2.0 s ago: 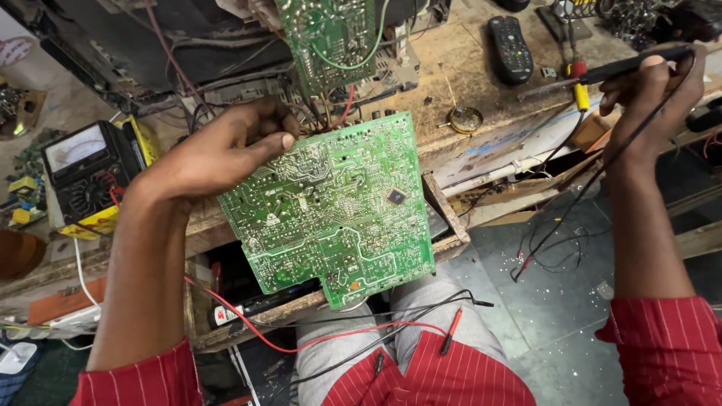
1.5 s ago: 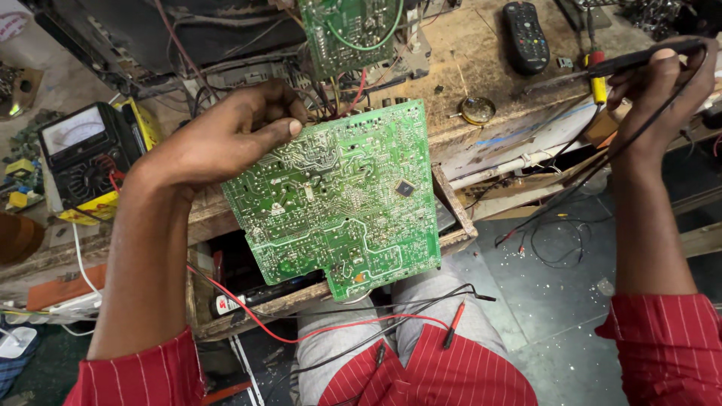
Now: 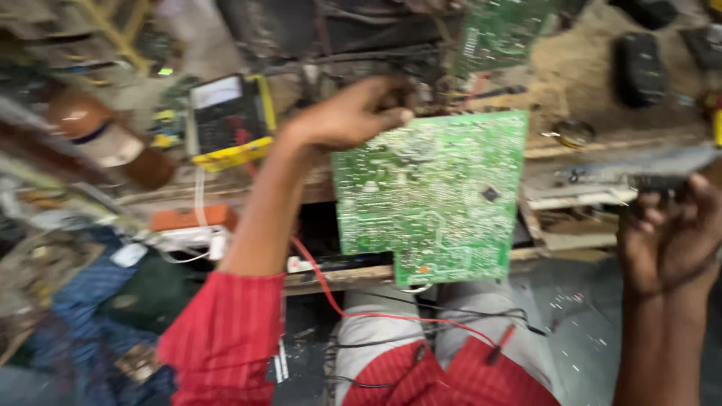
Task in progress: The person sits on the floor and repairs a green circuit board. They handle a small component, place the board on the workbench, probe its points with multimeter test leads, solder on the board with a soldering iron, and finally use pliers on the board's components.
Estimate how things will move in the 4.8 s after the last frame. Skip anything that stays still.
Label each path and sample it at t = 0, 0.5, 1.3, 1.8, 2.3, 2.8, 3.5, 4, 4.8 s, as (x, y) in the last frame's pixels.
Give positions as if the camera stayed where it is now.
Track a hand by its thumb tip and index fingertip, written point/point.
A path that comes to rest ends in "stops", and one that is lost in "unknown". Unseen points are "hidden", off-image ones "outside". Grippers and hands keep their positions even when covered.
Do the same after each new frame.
black-handled soldering iron: (643, 182) (504, 189) (489, 176) (488, 175) (488, 177) (487, 178) (492, 182) (487, 179) (503, 176)
left hand: (412, 120)/(416, 105) (413, 118)/(410, 112) (413, 118)/(409, 115) (413, 117)/(409, 114) (412, 118)/(413, 110) (413, 117)/(411, 112) (413, 117)/(411, 111) (411, 117)/(411, 111) (418, 114)/(418, 89)
right hand: (696, 188)/(681, 199) (563, 209)/(542, 198) (543, 194)/(526, 181) (545, 194)/(525, 179) (543, 197)/(523, 185) (543, 203)/(525, 186) (549, 206)/(529, 189) (543, 203)/(525, 185) (562, 200)/(545, 201)

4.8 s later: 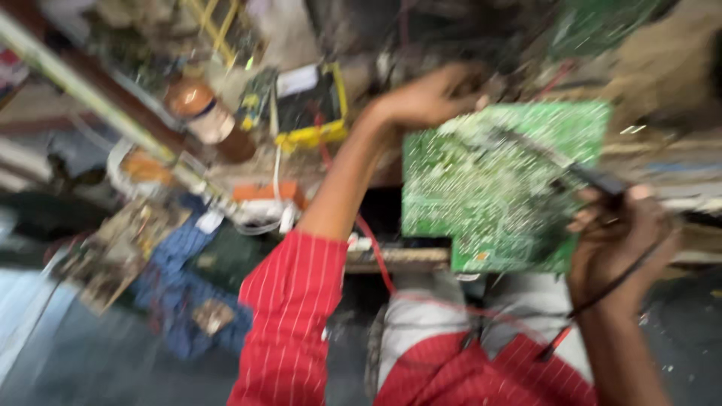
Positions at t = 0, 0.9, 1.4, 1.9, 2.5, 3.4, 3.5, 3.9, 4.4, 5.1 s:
black-handled soldering iron: (575, 169) (600, 182) hidden hidden (699, 239) (570, 200) (566, 200) (552, 198) (539, 208) (521, 224)
red multimeter test probe: (556, 342) (556, 342) (556, 342) (556, 342) (561, 325) (548, 309) (549, 310) (552, 315) (549, 318) hidden
right hand: (642, 196)/(622, 197) (670, 214)/(641, 206) unknown

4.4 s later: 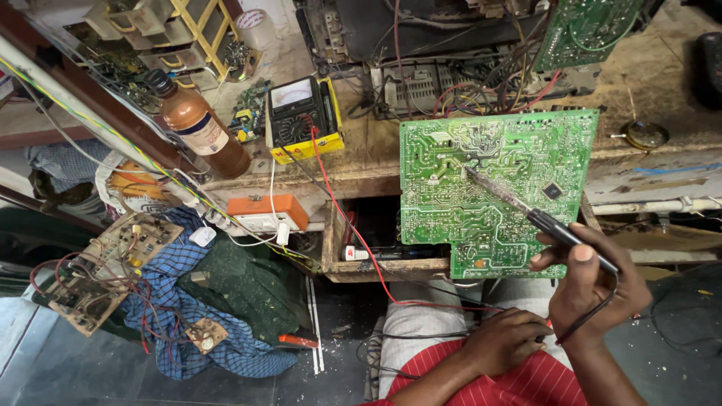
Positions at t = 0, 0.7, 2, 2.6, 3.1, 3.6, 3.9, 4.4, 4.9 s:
black-handled soldering iron: (536, 217) (520, 232) (533, 221) (578, 196) (565, 179) (562, 178) (559, 178) stops
red multimeter test probe: (548, 324) hidden hidden (450, 189) (455, 163) (450, 161) stops
left hand: (541, 348)/(546, 336) (536, 351)/(538, 344) (513, 352)/(514, 345) (461, 188)/(465, 169) (466, 165)/(469, 148) (461, 164)/(460, 148) stops
right hand: (582, 247)/(573, 228) (541, 266)/(552, 245) (571, 248)/(570, 230) (627, 224)/(612, 211) (617, 199)/(600, 188) (616, 197)/(597, 186) (612, 196)/(595, 186) (604, 193)/(587, 185) (605, 193)/(587, 184)

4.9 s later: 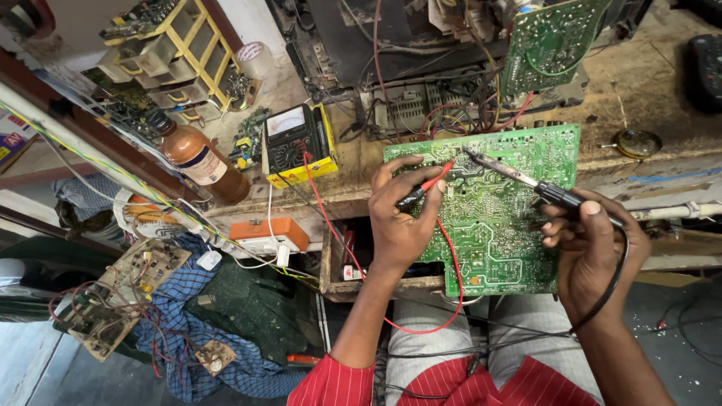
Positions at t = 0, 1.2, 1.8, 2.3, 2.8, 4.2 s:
black-handled soldering iron: (541, 188) (544, 189) (543, 188) (559, 191) (557, 191) (538, 187)
right hand: (592, 206)/(575, 196) (597, 206)/(581, 197) (597, 204)/(580, 196) (612, 214)/(596, 204) (613, 210)/(596, 201) (593, 204)/(577, 195)

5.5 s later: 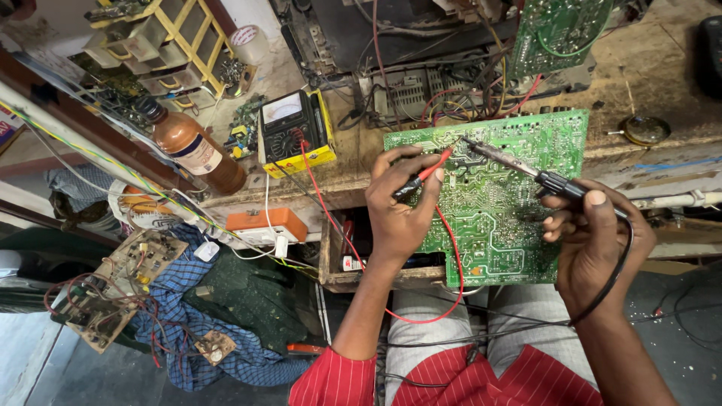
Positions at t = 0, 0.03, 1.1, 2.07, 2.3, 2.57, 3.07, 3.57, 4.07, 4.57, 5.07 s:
black-handled soldering iron: (543, 178) (543, 178) (544, 181) outside outside outside outside (680, 203) outside outside outside
red multimeter test probe: (425, 174) (425, 174) (416, 173) (283, 273) (302, 278) (307, 276) (330, 264) (355, 261) (344, 260) (353, 259) (352, 260)
left hand: (439, 174)/(434, 159) (440, 174)/(435, 159) (430, 173)/(425, 157) (287, 278)/(282, 272) (306, 283)/(301, 274) (313, 279)/(308, 272) (336, 268)/(331, 251) (368, 262)/(363, 247) (356, 261)/(347, 247) (363, 260)/(355, 246) (363, 259)/(356, 247)
right hand: (598, 194)/(579, 187) (598, 195)/(580, 187) (601, 198)/(581, 188) outside outside outside unknown

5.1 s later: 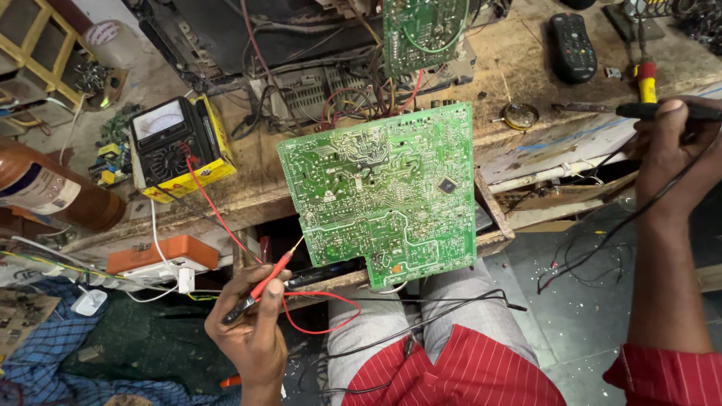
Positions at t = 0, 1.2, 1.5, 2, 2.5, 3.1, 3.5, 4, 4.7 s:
black-handled soldering iron: (626, 111) (442, 170) (441, 169) (436, 170) (437, 167) (437, 170) (448, 170) stops
red multimeter test probe: (262, 286) (264, 280) (263, 278) (263, 281) (264, 280) (264, 281) (267, 280) (283, 265) (330, 184)
left hand: (274, 283)/(265, 271) (274, 279)/(269, 266) (275, 278)/(270, 265) (274, 280)/(268, 266) (275, 279)/(269, 266) (275, 280)/(269, 266) (279, 280)/(273, 266) (298, 258)/(288, 246) (346, 183)/(337, 166)
right hand: (676, 112)/(667, 114) (479, 182)/(482, 165) (475, 181)/(480, 165) (471, 184)/(477, 164) (476, 179)/(479, 162) (476, 179)/(479, 163) (489, 180)/(488, 166) (495, 181)/(493, 168) (493, 175)/(491, 162)

